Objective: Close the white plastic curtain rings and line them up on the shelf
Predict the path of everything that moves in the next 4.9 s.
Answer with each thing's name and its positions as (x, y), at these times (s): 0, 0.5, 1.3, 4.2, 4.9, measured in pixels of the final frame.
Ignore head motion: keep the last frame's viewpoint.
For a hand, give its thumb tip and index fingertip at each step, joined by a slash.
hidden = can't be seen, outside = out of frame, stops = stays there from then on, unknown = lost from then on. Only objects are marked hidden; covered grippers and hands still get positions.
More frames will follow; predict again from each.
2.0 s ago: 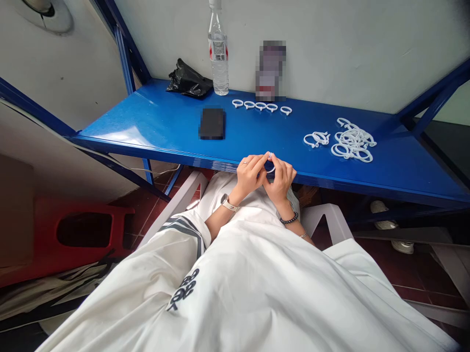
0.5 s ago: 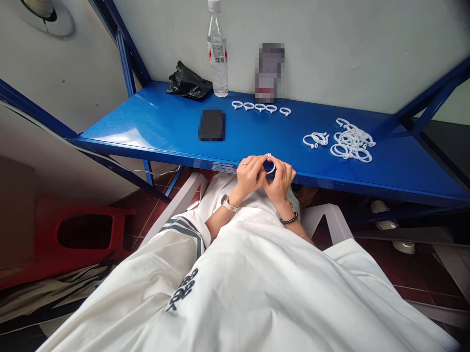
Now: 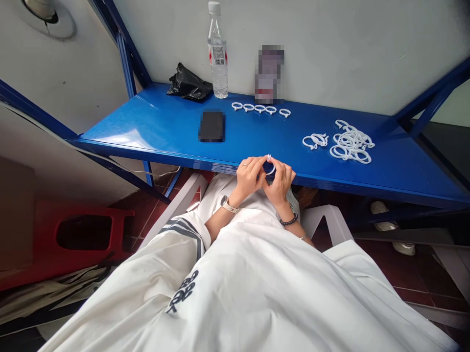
white plastic curtain ring: (269, 167) (269, 166) (271, 150) (267, 149) (267, 149)
left hand: (261, 167)/(268, 157) (261, 166)/(270, 157) (258, 126)/(264, 124) unknown
right hand: (263, 171)/(267, 159) (266, 170)/(269, 159) (267, 151)/(271, 142) unknown

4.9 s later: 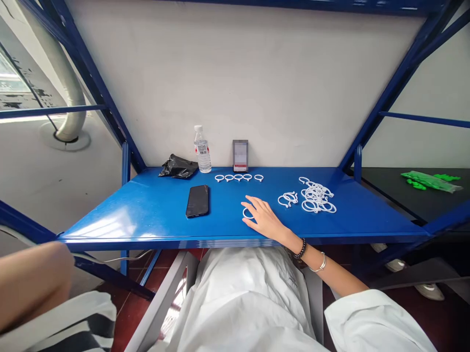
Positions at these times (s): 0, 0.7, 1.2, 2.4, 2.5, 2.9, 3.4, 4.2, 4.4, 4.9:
white plastic curtain ring: (249, 212) (247, 213) (245, 214) (244, 219) (245, 219) (244, 221) (250, 225) stops
right hand: (244, 217)/(241, 204) (251, 220)/(247, 219) (250, 221)/(246, 220) (250, 234)/(243, 226) (251, 235)/(243, 226) (251, 233)/(244, 228) (250, 232)/(250, 231) stops

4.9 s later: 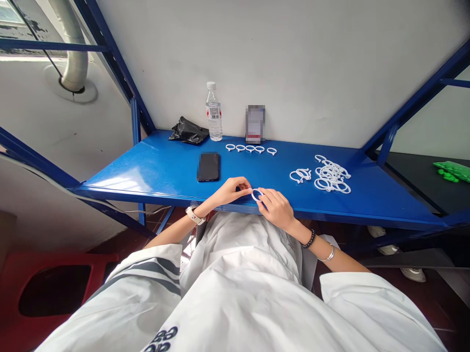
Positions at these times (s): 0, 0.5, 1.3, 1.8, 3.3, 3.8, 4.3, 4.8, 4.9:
right hand: (258, 200)/(257, 200) (258, 201)/(256, 198) (258, 201)/(256, 197) (258, 201)/(256, 198) (257, 202)/(255, 198) (256, 201)/(256, 193) (259, 198)/(260, 191) stops

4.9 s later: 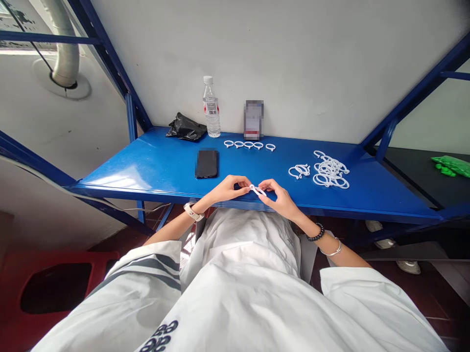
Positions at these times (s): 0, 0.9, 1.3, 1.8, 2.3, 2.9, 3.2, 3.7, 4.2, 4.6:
right hand: (259, 195)/(259, 188) (260, 191)/(258, 191) (259, 192)/(257, 192) (258, 194)/(257, 194) (257, 197)/(257, 194) (257, 197)/(258, 198) stops

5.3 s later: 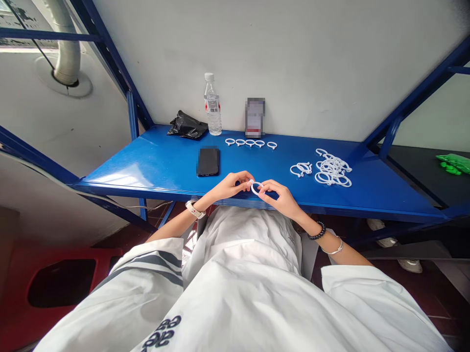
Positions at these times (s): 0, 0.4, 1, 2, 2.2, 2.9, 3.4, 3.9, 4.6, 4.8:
right hand: (259, 194)/(260, 196) (258, 194)/(260, 197) (258, 194)/(259, 197) (259, 195)/(259, 194) (260, 195)/(258, 190) (262, 188)/(258, 195) (265, 186)/(259, 193) stops

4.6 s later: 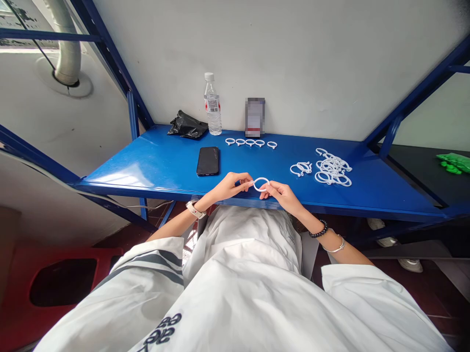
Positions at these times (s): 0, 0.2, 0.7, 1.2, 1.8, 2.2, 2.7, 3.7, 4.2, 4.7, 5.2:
right hand: (265, 185)/(259, 192) (265, 185)/(259, 192) (266, 184)/(266, 191) (265, 185)/(264, 180) (261, 190)/(259, 180) (261, 190)/(260, 181) stops

